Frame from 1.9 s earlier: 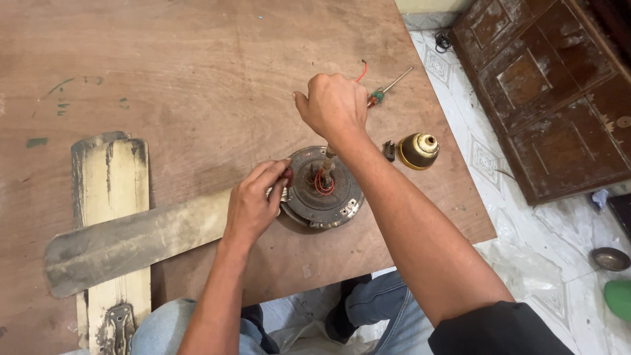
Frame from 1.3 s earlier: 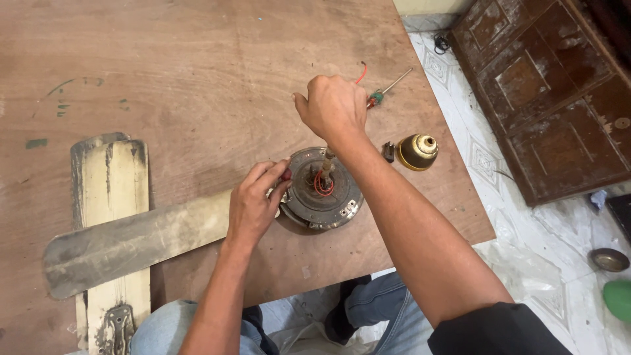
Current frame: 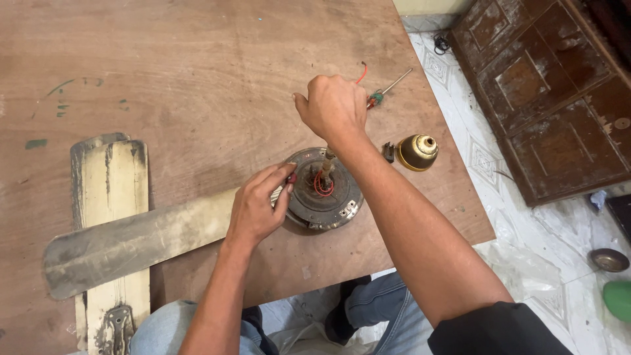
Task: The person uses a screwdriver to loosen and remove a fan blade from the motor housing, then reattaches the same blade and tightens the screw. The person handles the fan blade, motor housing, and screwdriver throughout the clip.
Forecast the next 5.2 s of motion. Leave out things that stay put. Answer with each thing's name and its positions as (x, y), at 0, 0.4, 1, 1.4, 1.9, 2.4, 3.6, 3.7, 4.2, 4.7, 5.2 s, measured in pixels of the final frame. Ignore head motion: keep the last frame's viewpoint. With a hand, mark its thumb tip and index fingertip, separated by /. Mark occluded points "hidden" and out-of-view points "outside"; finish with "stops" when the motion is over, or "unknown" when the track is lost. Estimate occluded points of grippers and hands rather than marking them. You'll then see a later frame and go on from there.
red-handled screwdriver: (291, 179) (288, 181) (285, 184) (281, 183) (273, 183) (283, 239) (284, 246) (278, 253) (293, 308) (296, 301) (303, 285)
left hand: (289, 186)/(292, 165) (296, 189)/(288, 167) (300, 191)/(282, 178) (298, 190)/(283, 177) (290, 182)/(271, 181) (268, 191)/(267, 188) (288, 185)/(292, 183) (283, 193)/(287, 189) (295, 242)/(301, 250) (289, 248)/(297, 252) (281, 263)/(273, 249)
right hand: (296, 98)/(320, 105) (296, 97)/(319, 105) (296, 97)/(320, 104) (297, 98)/(320, 106) (297, 99)/(320, 105) (296, 98)/(319, 104) (292, 105)/(315, 108) (291, 109)/(315, 109) (308, 267)/(304, 248) (367, 219)/(367, 214) (389, 185)/(392, 182)

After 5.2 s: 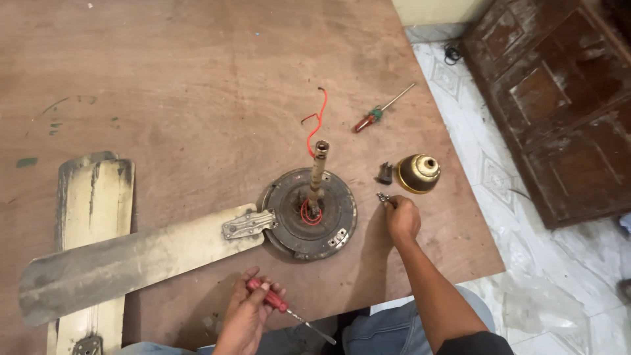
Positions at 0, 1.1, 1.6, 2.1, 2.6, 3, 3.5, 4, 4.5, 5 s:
red-handled screwdriver: (287, 310) (246, 275) (232, 271) (215, 255) (231, 203) (236, 196) (243, 191) (247, 192) (252, 191) (246, 188)
left hand: (264, 286)/(258, 270) (256, 273)/(249, 253) (235, 272)/(225, 251) (218, 261)/(210, 239) (231, 206)/(224, 184) (244, 197)/(234, 188) (251, 194)/(243, 175) (253, 194)/(245, 174) (259, 195)/(252, 169) (254, 191)/(246, 164)
right hand: (385, 203)/(389, 199) (318, 321)/(342, 273) (322, 323)/(338, 273) (326, 302)/(338, 273) (254, 130)/(282, 113) (259, 134)/(292, 134) (274, 119)/(302, 128) (274, 110)/(300, 126) (264, 114)/(292, 136) (265, 112)/(293, 136)

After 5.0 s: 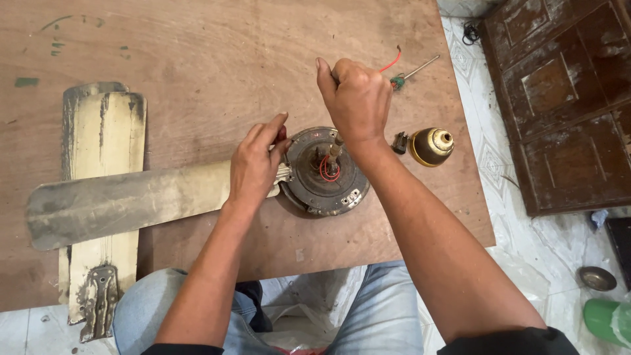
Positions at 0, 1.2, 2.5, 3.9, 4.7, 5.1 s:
red-handled screwdriver: (281, 138) (292, 139) (295, 146) (290, 150) (267, 147) (287, 225)
left hand: (287, 143)/(285, 113) (294, 146)/(296, 123) (299, 153)/(291, 137) (303, 158)/(294, 137) (279, 146)/(266, 143) (281, 214)/(267, 216)
right hand: (319, 60)/(343, 90) (323, 61)/(346, 89) (323, 62)/(347, 90) (323, 63)/(345, 89) (324, 67)/(344, 87) (316, 88)/(344, 86)

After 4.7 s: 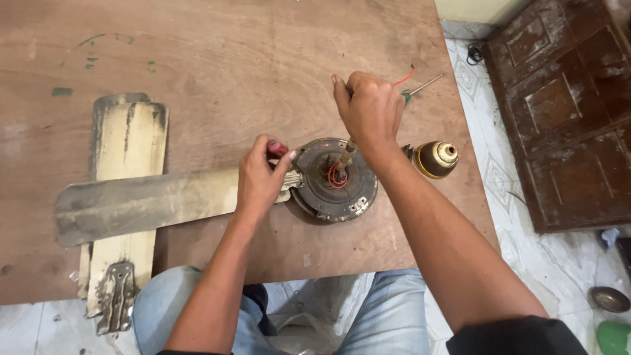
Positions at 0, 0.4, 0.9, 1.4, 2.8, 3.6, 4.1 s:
red-handled screwdriver: (281, 153) (297, 228) (291, 221) (290, 220) (291, 225) stops
dusty cream fan blade: (175, 200) (175, 200) (175, 200) (175, 200) (177, 190) (168, 184) (146, 163)
left hand: (292, 153)/(279, 150) (291, 219)/(277, 221) (280, 226)/(272, 219) (273, 226)/(270, 218) (245, 196)/(240, 190) (239, 196)/(233, 189) (224, 193)/(207, 180)
right hand: (335, 79)/(354, 98) (328, 99)/(354, 97) (335, 112)/(353, 98) (320, 123)/(320, 106) (299, 175)/(293, 173) (297, 165)/(296, 159) (408, 196)/(414, 193)

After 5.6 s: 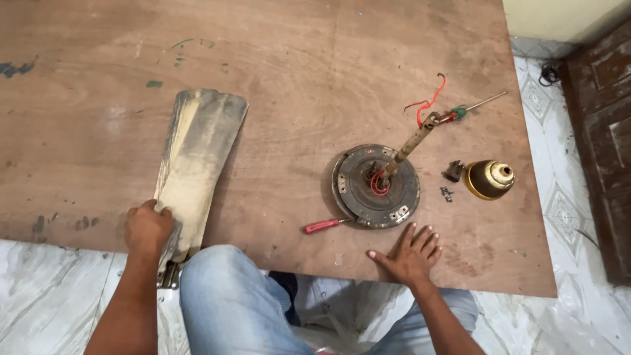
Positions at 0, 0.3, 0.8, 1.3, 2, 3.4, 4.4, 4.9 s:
red-handled screwdriver: (332, 224) (332, 224) (332, 224) (332, 224) (332, 224) (323, 220) (331, 207) (312, 229)
left hand: (166, 211)/(154, 202) (169, 195)/(149, 185) (257, 182)/(256, 183) (313, 293)/(308, 298) (322, 305)/(317, 309) (317, 223)/(312, 213) (330, 210)/(326, 202) (312, 229)/(311, 218)
right hand: (370, 253)/(416, 223) (372, 254)/(416, 224) (372, 256)/(414, 218) (348, 292)/(363, 288) (357, 278)/(368, 275) (399, 175)/(432, 142) (394, 154)/(401, 138) (391, 158)/(403, 137)

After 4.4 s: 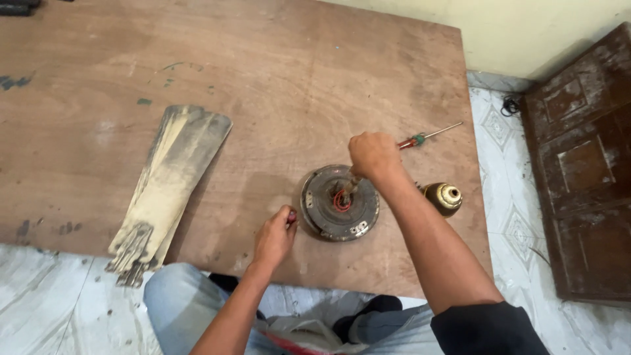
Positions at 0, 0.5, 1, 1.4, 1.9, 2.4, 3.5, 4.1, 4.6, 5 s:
red-handled screwdriver: (292, 218) (270, 239) (274, 235) (287, 236) (287, 236) (287, 236) hidden hidden hidden hidden
dusty cream fan blade: (175, 187) (175, 187) (175, 187) (186, 172) (182, 178) (220, 169) (237, 223) (229, 227) (232, 221) (242, 208)
left hand: (297, 221)/(292, 214) (280, 239)/(278, 228) (273, 240)/(262, 233) (187, 232)/(138, 201) (181, 234)/(144, 203) (257, 234)/(266, 228) (290, 253)/(292, 238) (284, 253)/(287, 246) (286, 253)/(290, 240) (251, 224)/(277, 221)
right hand: (356, 170)/(363, 155) (353, 174)/(365, 154) (357, 173)/(372, 157) (361, 174)/(378, 156) (364, 172)/(375, 161) (346, 191)/(364, 169) (361, 255)/(354, 255) (355, 255)/(349, 247) (356, 255)/(353, 244) (355, 246)/(355, 237)

